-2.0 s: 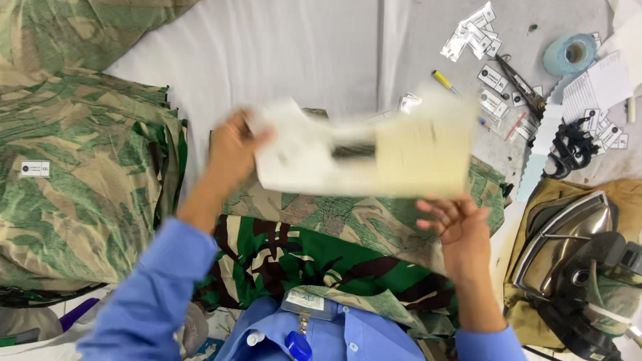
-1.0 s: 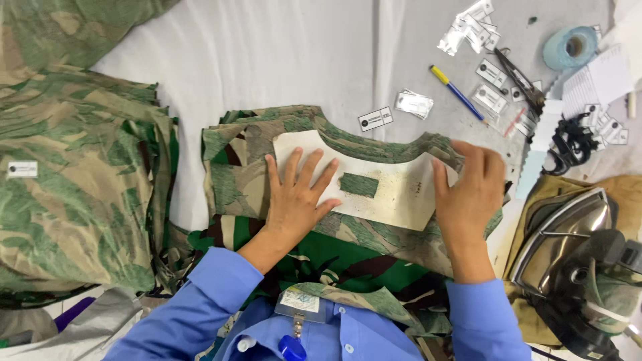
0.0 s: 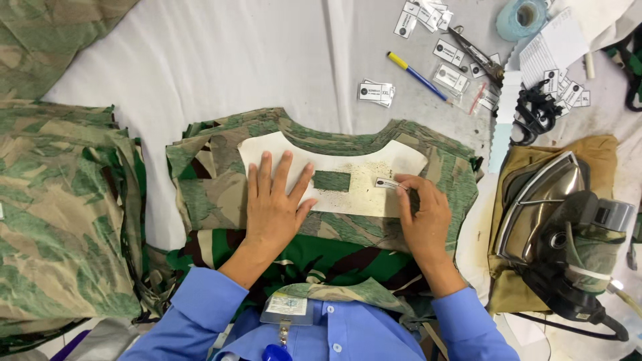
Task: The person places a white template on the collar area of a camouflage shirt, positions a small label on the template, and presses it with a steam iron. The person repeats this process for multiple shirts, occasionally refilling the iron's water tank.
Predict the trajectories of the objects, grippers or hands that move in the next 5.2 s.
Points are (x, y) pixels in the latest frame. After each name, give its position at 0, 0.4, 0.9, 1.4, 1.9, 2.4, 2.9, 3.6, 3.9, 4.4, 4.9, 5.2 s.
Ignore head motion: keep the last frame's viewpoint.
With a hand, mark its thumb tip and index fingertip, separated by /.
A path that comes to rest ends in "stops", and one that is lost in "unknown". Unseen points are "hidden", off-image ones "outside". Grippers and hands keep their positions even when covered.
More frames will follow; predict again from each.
white collar template with window: (356, 183) (358, 171) (356, 183) (356, 183) (356, 183) (353, 184) (339, 165) (323, 55) stops
steam iron: (560, 233) (560, 233) (559, 229) (528, 235) (390, 209) (453, 230) (552, 230) stops
small white size label: (389, 183) (343, 184) (333, 182) (333, 180) (322, 182) (331, 182) (331, 182) (331, 182) hidden hidden hidden hidden
camouflage shirt panel: (326, 261) (326, 261) (326, 261) (326, 261) (326, 261) (326, 261) (326, 261) (321, 228) (332, 217) (328, 196) (338, 197) (337, 194)
left hand: (317, 198)/(312, 165) (315, 196)/(311, 163) (312, 200)/(317, 171) (309, 205)/(317, 173) (310, 209)/(316, 174) (262, 165)/(230, 136) (204, 148)/(199, 147) (228, 208)/(232, 209) (257, 187)/(248, 166) (280, 178)/(231, 130) (321, 207)/(303, 147) (320, 209)/(304, 148)
right hand: (396, 187)/(401, 189) (353, 190)/(359, 184) (594, 206)/(600, 229) (566, 225)/(570, 241) (384, 231)/(399, 205) (470, 219)/(484, 213) (470, 289)/(503, 230) (442, 226)/(438, 217) (443, 185)/(450, 160) (455, 208)/(457, 206) (459, 166)/(452, 157) (395, 186)/(385, 169)

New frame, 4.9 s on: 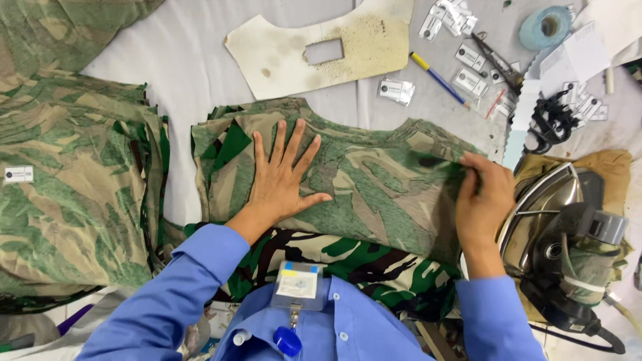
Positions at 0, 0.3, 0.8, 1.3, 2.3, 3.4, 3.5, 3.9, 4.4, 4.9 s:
white collar template with window: (348, 50) (348, 50) (351, 53) (375, 195) (368, 178) (371, 179) (370, 167) (369, 179) stops
steam iron: (562, 243) (562, 243) (562, 243) (562, 243) (562, 243) (562, 243) (562, 243) (562, 243) (551, 242) (406, 203)
small white size label: hidden hidden hidden hidden (399, 89) (409, 172) (367, 182) (349, 177) (347, 176) (337, 175)
camouflage shirt panel: (351, 189) (350, 186) (346, 212) stops
left hand: (334, 196)/(321, 137) (333, 199)/(323, 138) (260, 51)/(234, 48) (287, 157)/(283, 149) (335, 188)/(326, 151) (333, 189)/(329, 156) (333, 189)/(329, 157) (328, 193)/(335, 166) (315, 193)/(333, 169) (326, 190)/(332, 168)
right hand: (472, 168)/(465, 158) (407, 183)/(399, 166) (423, 168)/(438, 145) (430, 184)/(436, 188) (397, 92)/(405, 81) (413, 179)/(416, 179) (375, 183)/(380, 178) (474, 194)/(488, 175) (577, 228)/(582, 231) (387, 222)/(393, 189)

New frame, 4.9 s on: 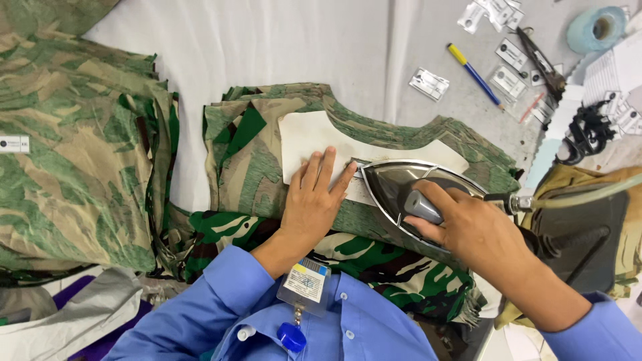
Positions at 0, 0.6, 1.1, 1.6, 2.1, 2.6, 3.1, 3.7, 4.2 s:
white collar template with window: (371, 153) (371, 153) (390, 175) (362, 7) outside stops
steam iron: (429, 206) (412, 204) (588, 261) (596, 260) stops
camouflage shirt panel: (356, 256) (356, 256) (356, 256) (356, 256) (351, 260) (373, 262) (364, 212) (373, 185) (369, 184)
left hand: (344, 184)/(355, 162) (338, 178)/(331, 146) (295, 127)/(295, 117) (240, 99)/(216, 79) (263, 253)/(259, 249) (287, 205)/(286, 198) (261, 195)/(269, 190) (302, 132)/(295, 136) (298, 125)/(279, 78)
right hand: (410, 224)/(420, 190) (386, 218)/(405, 190) outside (429, 253)/(445, 242) (448, 291)/(451, 295) (481, 263)/(480, 265) (458, 234)/(454, 224) (482, 159)/(482, 137) (431, 178)/(454, 151)

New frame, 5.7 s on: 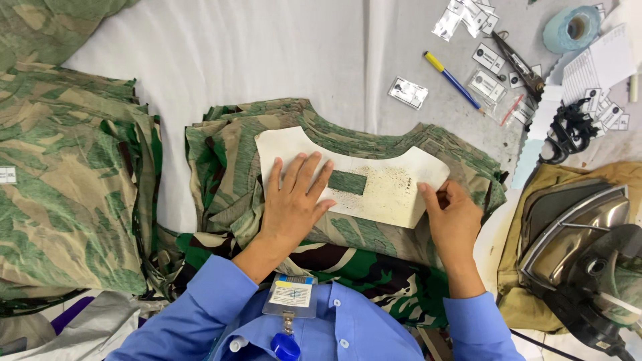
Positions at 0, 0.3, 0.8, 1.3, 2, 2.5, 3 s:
white collar template with window: (371, 187) (378, 188) (364, 181) (354, 183) (351, 199) stops
steam iron: (584, 261) (584, 261) (584, 261) (584, 261) (586, 257) (583, 257) (414, 216)
small white size label: hidden hidden (407, 92) (416, 98) (348, 181) (352, 179) (343, 181)
left hand: (336, 199)/(332, 163) (338, 198)/(335, 161) (338, 199)/(332, 162) (337, 197)/(330, 163) (332, 200)/(329, 166) (329, 201)/(337, 172) (329, 206)/(334, 176)
right hand: (422, 185)/(432, 197) (427, 190)/(430, 176) (408, 100)/(419, 94) (425, 107)/(422, 108) (634, 242)/(636, 262) (637, 248)/(622, 262) (402, 249)/(413, 209)

